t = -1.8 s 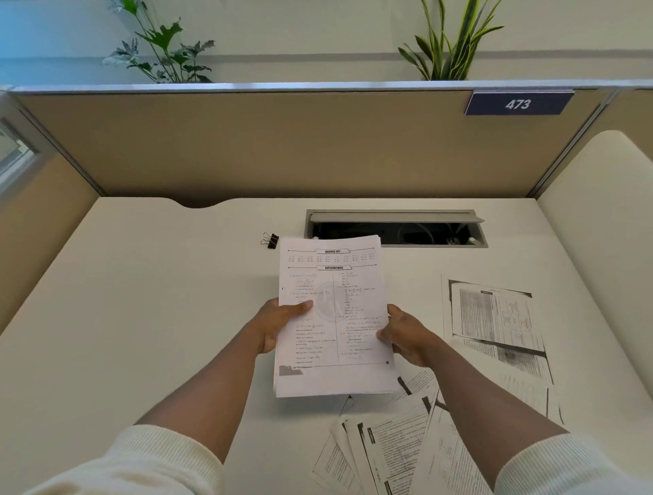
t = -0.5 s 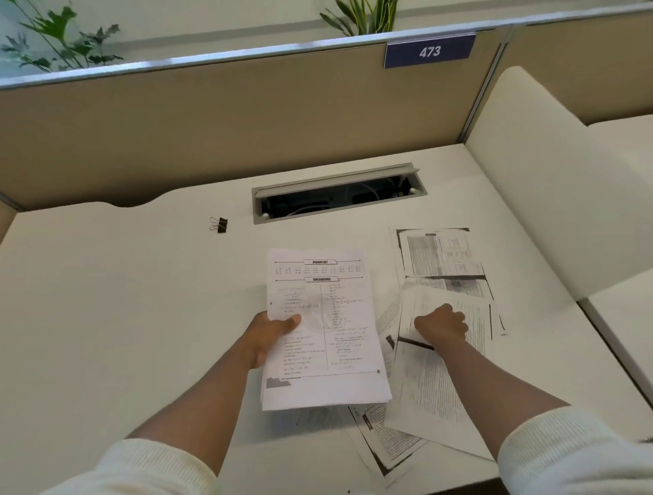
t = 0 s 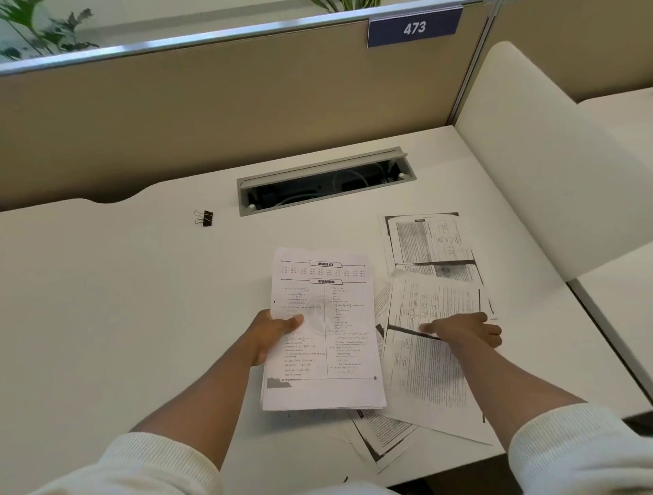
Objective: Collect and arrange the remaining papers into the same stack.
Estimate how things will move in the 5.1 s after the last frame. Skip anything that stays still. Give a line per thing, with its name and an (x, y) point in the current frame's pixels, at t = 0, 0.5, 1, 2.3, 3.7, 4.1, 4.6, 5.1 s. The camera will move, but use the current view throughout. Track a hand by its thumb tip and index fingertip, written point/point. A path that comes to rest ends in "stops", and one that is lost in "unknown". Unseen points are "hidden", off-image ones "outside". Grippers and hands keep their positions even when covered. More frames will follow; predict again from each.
thick stack of printed papers: (323, 330) (319, 334) (316, 335) (290, 338) (295, 348) (296, 328) (321, 317) (334, 321)
printed sheet with black lines: (435, 353) (431, 353) (426, 350) (361, 305) (292, 341) (293, 324) (322, 310) (336, 314)
left hand: (305, 322)/(303, 316) (300, 326)/(298, 320) (298, 326)/(296, 319) (275, 323)/(274, 319) (270, 324)/(269, 316) (274, 310)/(274, 304) (296, 301)/(294, 295) (311, 304)/(307, 300)
right hand: (422, 328)/(486, 325) (427, 332)/(486, 342) (423, 331)/(480, 344) (393, 299)/(390, 285) (340, 321)/(347, 309) (371, 294)/(382, 283) (416, 275)/(442, 270) (422, 277)/(468, 272)

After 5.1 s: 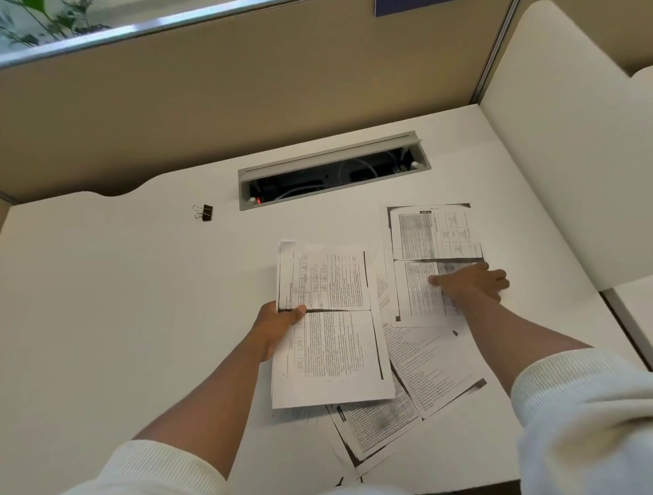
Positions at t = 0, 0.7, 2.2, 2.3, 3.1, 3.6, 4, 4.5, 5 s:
thick stack of printed papers: (331, 327) (326, 330) (328, 331) (328, 331) (328, 322) (314, 296) (282, 303) (271, 305) (277, 304)
printed sheet with dark smudges: (439, 263) (430, 259) (330, 331) (328, 330) (330, 319) (315, 293) (283, 299) (273, 300) (279, 300)
small bunch of dark-cornered sheets: (406, 382) (406, 382) (406, 382) (406, 382) (406, 382) (387, 376) (387, 370) (380, 357) (381, 363)
left hand: (306, 308)/(304, 303) (301, 313)/(299, 308) (307, 307)/(302, 304) (309, 312)/(303, 306) (309, 309)/(303, 302) (289, 296)/(291, 290) (258, 309)/(265, 301) (247, 310)/(255, 301) (253, 309)/(259, 301)
right hand: (430, 281)/(482, 277) (434, 277)/(468, 276) (373, 333)/(381, 326) (374, 331)/(382, 321) (374, 309)/(385, 308) (386, 336)/(406, 285) (397, 326)/(409, 291) (398, 287)/(388, 273) (398, 333)/(426, 287)

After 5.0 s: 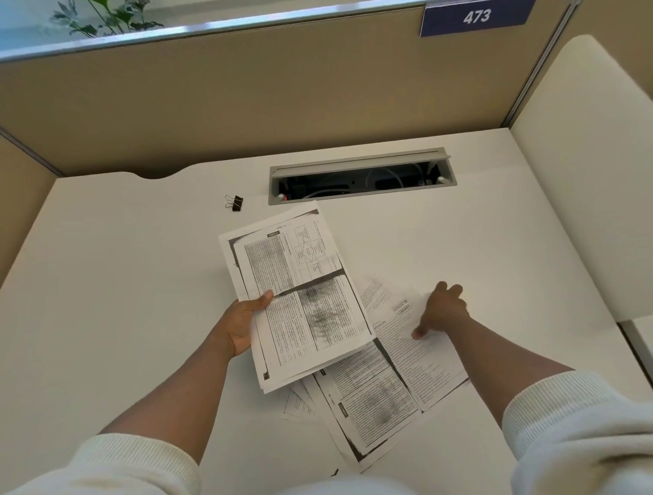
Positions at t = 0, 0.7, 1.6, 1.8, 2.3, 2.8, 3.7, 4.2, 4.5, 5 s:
thick stack of printed papers: (297, 296) (287, 298) (292, 305) (295, 307) (296, 307) (298, 307) (289, 303) (292, 306) stops
printed sheet with dark smudges: (298, 293) (288, 296) (293, 303) (296, 304) (297, 305) (299, 305) (291, 301) (293, 304) stops
small bunch of dark-cornered sheets: (388, 369) (382, 356) (383, 351) (386, 351) (388, 362) (384, 357) (367, 352) stops
right hand: (411, 338)/(443, 297) (392, 296)/(411, 296) (397, 308)/(408, 297) (394, 301)/(410, 290) (433, 343)/(417, 333) (410, 306)/(409, 315) (412, 316)/(413, 305) (391, 318)/(427, 294) (391, 322)/(424, 299) (393, 309)/(400, 303)

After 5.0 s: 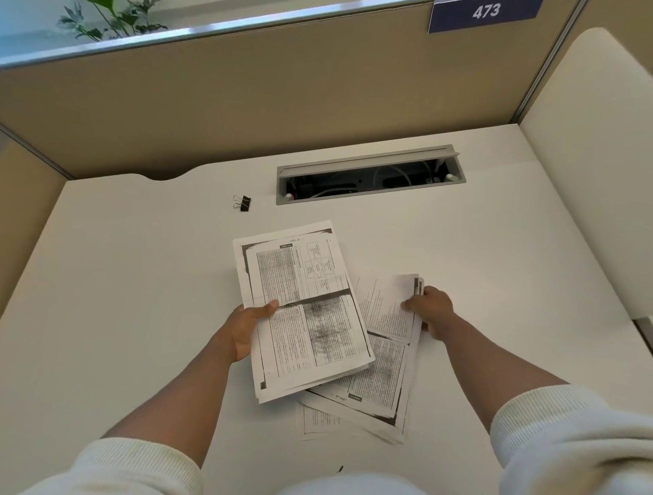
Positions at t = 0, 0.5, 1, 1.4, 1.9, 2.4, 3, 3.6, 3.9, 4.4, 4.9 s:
thick stack of printed papers: (303, 309) (295, 323) (298, 325) (311, 326) (312, 323) (317, 324) (305, 310) (261, 304) (272, 308) (312, 305) (330, 312)
printed sheet with dark smudges: (304, 307) (296, 321) (293, 323) hidden hidden hidden hidden hidden hidden hidden hidden
small bunch of dark-cornered sheets: (380, 354) (411, 309) (383, 306) (327, 318) (315, 318) (319, 321) (305, 307) (262, 300) (272, 303) (275, 252) (289, 250)
printed sheet with flowchart and black stripe: (321, 425) (321, 425) (321, 425) (321, 425) (321, 425) (384, 363) (380, 362) (398, 265) (364, 265) (330, 298) (329, 306)
left hand: (280, 304)/(282, 298) (277, 310)/(272, 302) (289, 313)/(284, 307) (283, 289)/(293, 303) (295, 304)/(293, 304) (294, 306)/(291, 304) (279, 297)/(277, 293) (237, 289)/(235, 286) (252, 295)/(251, 293) (294, 279)/(298, 282) (303, 280)/(308, 291)
right hand: (403, 308)/(410, 302) (448, 256)/(446, 258) (423, 265)/(423, 256) (376, 283)/(369, 272) (373, 286)/(386, 280) (378, 325)/(417, 306) (396, 324)/(393, 317) (450, 268)/(453, 261) (419, 263)/(416, 253) (382, 270)/(382, 266) (376, 282)/(376, 275)

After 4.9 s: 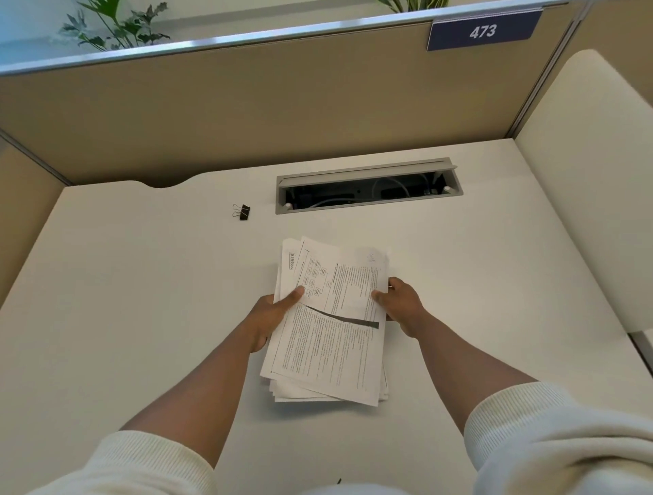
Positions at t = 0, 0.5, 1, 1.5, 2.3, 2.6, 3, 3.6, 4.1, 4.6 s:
thick stack of printed papers: (329, 322) (327, 312) (325, 294) (316, 259) (307, 242) (309, 243) (308, 244) (311, 244) (314, 253) (315, 255)
printed sheet with flowchart and black stripe: (332, 319) (323, 308) (316, 289) (299, 257) (283, 237) (287, 239) (279, 240) stops
left hand: (302, 290)/(307, 301) (310, 291)/(314, 291) (297, 271)/(305, 274) (290, 262)/(290, 254) (250, 179)/(258, 201) (231, 185)/(256, 197) (289, 243)/(277, 226) (294, 250)/(281, 235) (298, 270)/(288, 251) (299, 271)/(288, 253)
right hand: (375, 293)/(375, 286) (366, 287)/(379, 296) (357, 278)/(345, 284) (340, 262)/(342, 248) (333, 244)/(336, 229) (333, 243)/(335, 229) (334, 244)/(334, 228) (344, 259)/(339, 243) (356, 278)/(347, 264) (357, 278)/(347, 259)

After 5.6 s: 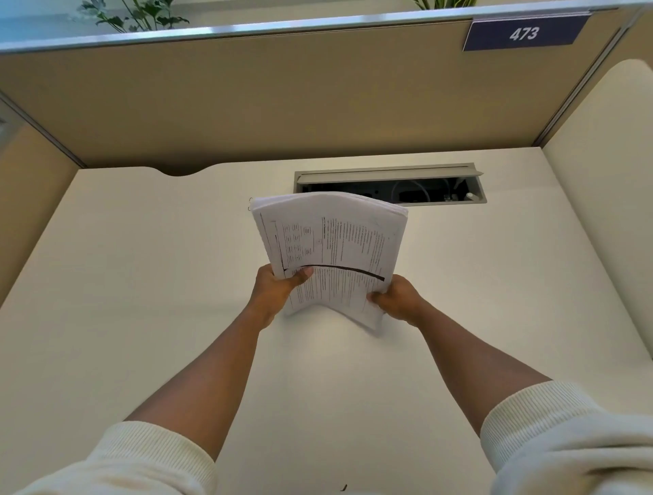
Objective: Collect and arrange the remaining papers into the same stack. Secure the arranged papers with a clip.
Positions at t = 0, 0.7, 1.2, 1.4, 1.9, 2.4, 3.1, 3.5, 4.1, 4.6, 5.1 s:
thick stack of printed papers: (332, 259) (337, 263) (325, 279) (324, 288) (330, 294) (322, 221) (323, 238) (320, 280) (316, 312) (307, 322) (303, 327)
printed sheet with flowchart and black stripe: (332, 261) (337, 263) (325, 279) (324, 288) (330, 294) (322, 223) (323, 240) (320, 280) (316, 312) (307, 322) (303, 327)
left hand: (310, 270)/(305, 256) (300, 306)/(300, 302) (293, 247)/(294, 241) (296, 254)/(295, 250) (304, 263)/(306, 259) (299, 217)/(297, 206) (299, 225)/(296, 218) (278, 228)/(287, 229) (267, 241)/(277, 258) (267, 252)/(275, 269) (271, 252)/(275, 264)
right hand: (373, 296)/(365, 285) (370, 317)/(359, 301) (367, 329)/(354, 312) (357, 313)/(350, 297) (349, 285)/(348, 271) (351, 223)/(351, 212) (353, 240)/(351, 227) (348, 278)/(345, 261) (340, 309)/(337, 292) (345, 245)/(356, 243) (290, 219)/(292, 214)

